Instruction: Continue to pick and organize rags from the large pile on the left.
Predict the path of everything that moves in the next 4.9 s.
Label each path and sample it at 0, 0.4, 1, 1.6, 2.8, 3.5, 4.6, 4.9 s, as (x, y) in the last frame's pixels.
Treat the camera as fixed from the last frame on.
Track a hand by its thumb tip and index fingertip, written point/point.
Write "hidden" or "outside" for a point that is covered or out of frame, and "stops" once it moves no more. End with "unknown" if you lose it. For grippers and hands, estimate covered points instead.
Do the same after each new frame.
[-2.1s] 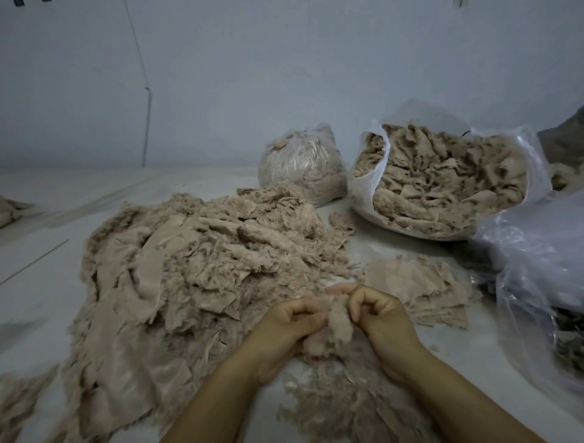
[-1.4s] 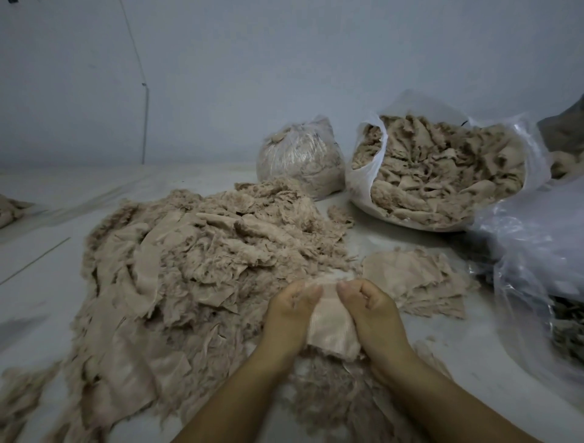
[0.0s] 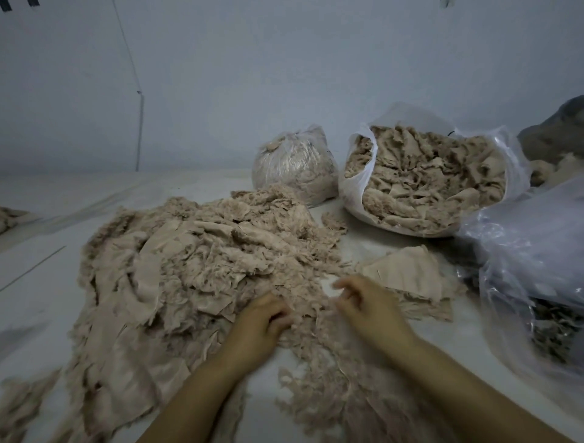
small beige fabric piece: hidden hidden (319, 301) (318, 303) (323, 330) (325, 327) (364, 281) (336, 297)
left hand: (287, 313)/(288, 319) (234, 283)/(215, 253) (283, 303)/(296, 287) (294, 285)/(301, 297) (318, 281)/(335, 296) (272, 271)/(288, 280) (280, 272)/(296, 296) (321, 267)/(328, 267)
right hand: (331, 296)/(328, 286) (288, 306)/(285, 295) (333, 293)/(333, 294) (330, 300)/(352, 271) (317, 297)/(320, 304) (331, 280)/(332, 303) (389, 242)/(383, 259) (365, 248)/(358, 265)

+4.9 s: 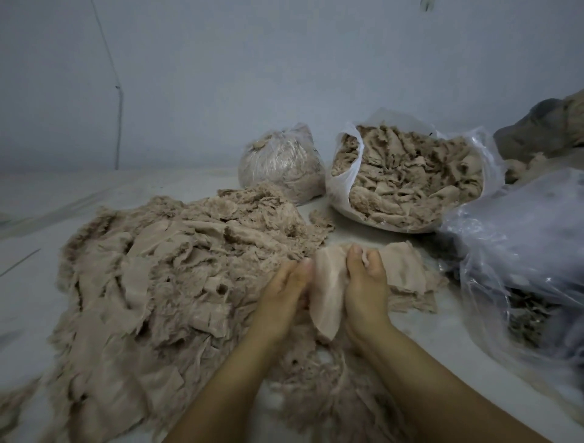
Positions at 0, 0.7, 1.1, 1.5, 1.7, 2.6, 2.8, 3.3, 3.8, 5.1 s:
small beige fabric piece: (328, 290) (376, 273) (393, 270) stops
small beige fabric piece: hidden (287, 335) (318, 317) (314, 307) (303, 308) (308, 318) (310, 322) (322, 342) (342, 310) (296, 328)
left hand: (311, 263)/(318, 264) (293, 320)/(288, 328) (322, 287)/(302, 288) (288, 273)/(298, 276) (268, 270)/(281, 265) (286, 287)/(300, 286) (295, 285)/(304, 295) (303, 297)/(320, 301) (285, 293)/(294, 298) (298, 293)/(298, 292)
right hand: (353, 244)/(347, 260) (382, 267)/(378, 267) (321, 287)/(324, 295) (327, 278)/(322, 286) (319, 289)/(313, 299) (340, 275)/(333, 283) (332, 281)/(318, 293) (306, 299)/(319, 311) (363, 266)/(358, 278) (333, 283)/(337, 313)

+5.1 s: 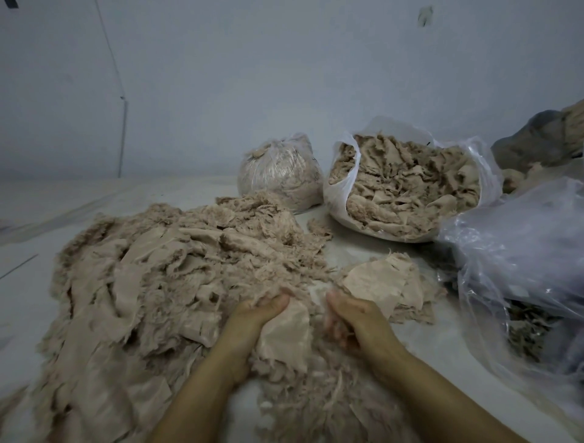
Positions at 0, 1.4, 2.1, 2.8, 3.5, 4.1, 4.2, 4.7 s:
small beige fabric piece: (287, 336) (324, 284) (360, 286) (375, 279) stops
small beige fabric piece: hidden hidden (288, 347) (285, 325) (312, 321) (313, 319) (315, 321) (314, 300)
left hand: (291, 300)/(292, 300) (315, 313)/(326, 321) (293, 306)/(299, 307) (282, 310)/(284, 279) (264, 282)/(268, 297) (298, 288)/(300, 285) (305, 298)/(296, 286) (298, 304)/(309, 302)
right hand: (327, 290)/(331, 322) (346, 246)/(341, 258) (358, 276)/(354, 276) (275, 349)/(289, 337) (327, 291)/(325, 307) (321, 296)/(322, 279) (332, 293)/(326, 277) (317, 316)/(308, 281)

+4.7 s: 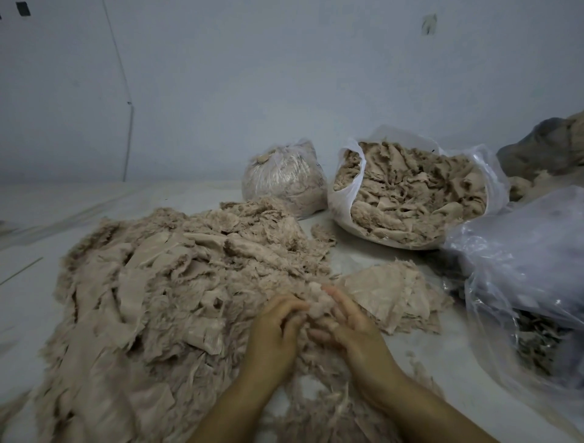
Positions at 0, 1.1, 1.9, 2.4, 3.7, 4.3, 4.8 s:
small beige fabric piece: (319, 309) (371, 290) (380, 287) stops
large beige furry fabric sheet: (151, 315) (151, 315) (154, 315) (148, 316) (148, 313) (158, 298) (151, 298)
left hand: (302, 312)/(314, 310) (295, 309)/(292, 329) (283, 317)/(286, 306) (256, 312)/(271, 298) (269, 334)/(295, 309) (179, 299)/(194, 278) (213, 278)/(217, 244)
right hand: (322, 324)/(313, 289) (383, 266)/(402, 249) (279, 297)/(284, 314) (318, 298)/(318, 315) (295, 319)/(288, 303) (266, 309)/(264, 301) (295, 308)/(295, 297)

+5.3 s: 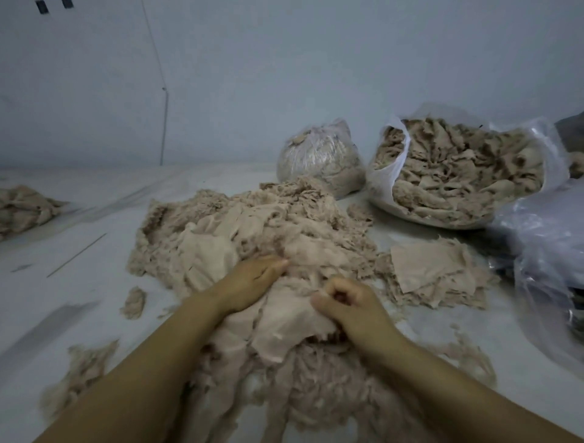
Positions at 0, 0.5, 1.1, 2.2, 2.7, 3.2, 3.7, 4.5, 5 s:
small beige fabric piece: (290, 322) (363, 311) (377, 315) (377, 296) (384, 282) (439, 257) (454, 255) stops
small beige fabric piece: hidden hidden hidden hidden hidden hidden hidden (359, 306) (375, 317)
large beige furry fabric sheet: (214, 265) (227, 265) (222, 267) (222, 267) (222, 267) (219, 263) (214, 259) (223, 259) (230, 260)
left hand: (286, 261)/(297, 267) (345, 287)/(348, 268) (374, 280)/(379, 288) (378, 284)/(381, 282) (342, 267)/(351, 287) (273, 300)/(258, 300) (302, 275)/(289, 280) (337, 261)/(330, 276) (346, 269)/(346, 287)
right hand: (310, 299)/(328, 310) (372, 283)/(375, 288) (386, 284)/(375, 284) (384, 274)/(369, 284) (401, 252)/(394, 260) (420, 265)/(429, 249) (303, 317)/(297, 292) (380, 275)/(364, 273) (389, 270)/(380, 276)

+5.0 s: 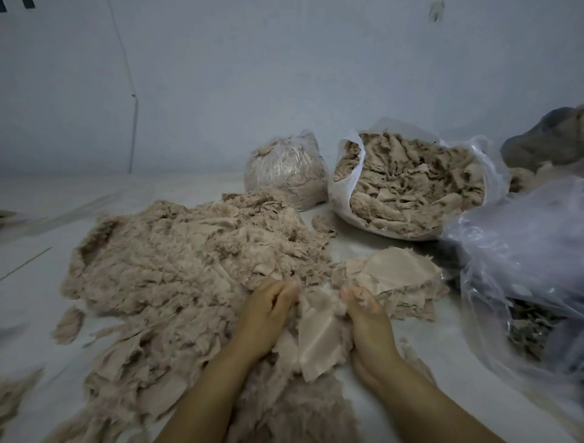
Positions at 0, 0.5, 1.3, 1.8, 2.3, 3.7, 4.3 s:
small beige fabric piece: (319, 336) (313, 328) (314, 326) (315, 328) (328, 321) (388, 273) (388, 273)
large beige furry fabric sheet: (164, 279) (158, 280) (158, 280) (158, 280) (158, 280) (155, 271) (179, 275)
left hand: (295, 285)/(294, 305) (312, 311)/(306, 316) (313, 295)/(313, 302) (315, 296)/(317, 306) (314, 271)/(323, 280) (272, 311)/(275, 288) (234, 253)/(248, 234)
right hand: (338, 286)/(331, 292) (332, 292)/(332, 305) (333, 285)/(331, 295) (322, 291)/(317, 306) (319, 279)/(320, 281) (256, 269)/(253, 285) (348, 304)/(335, 313)

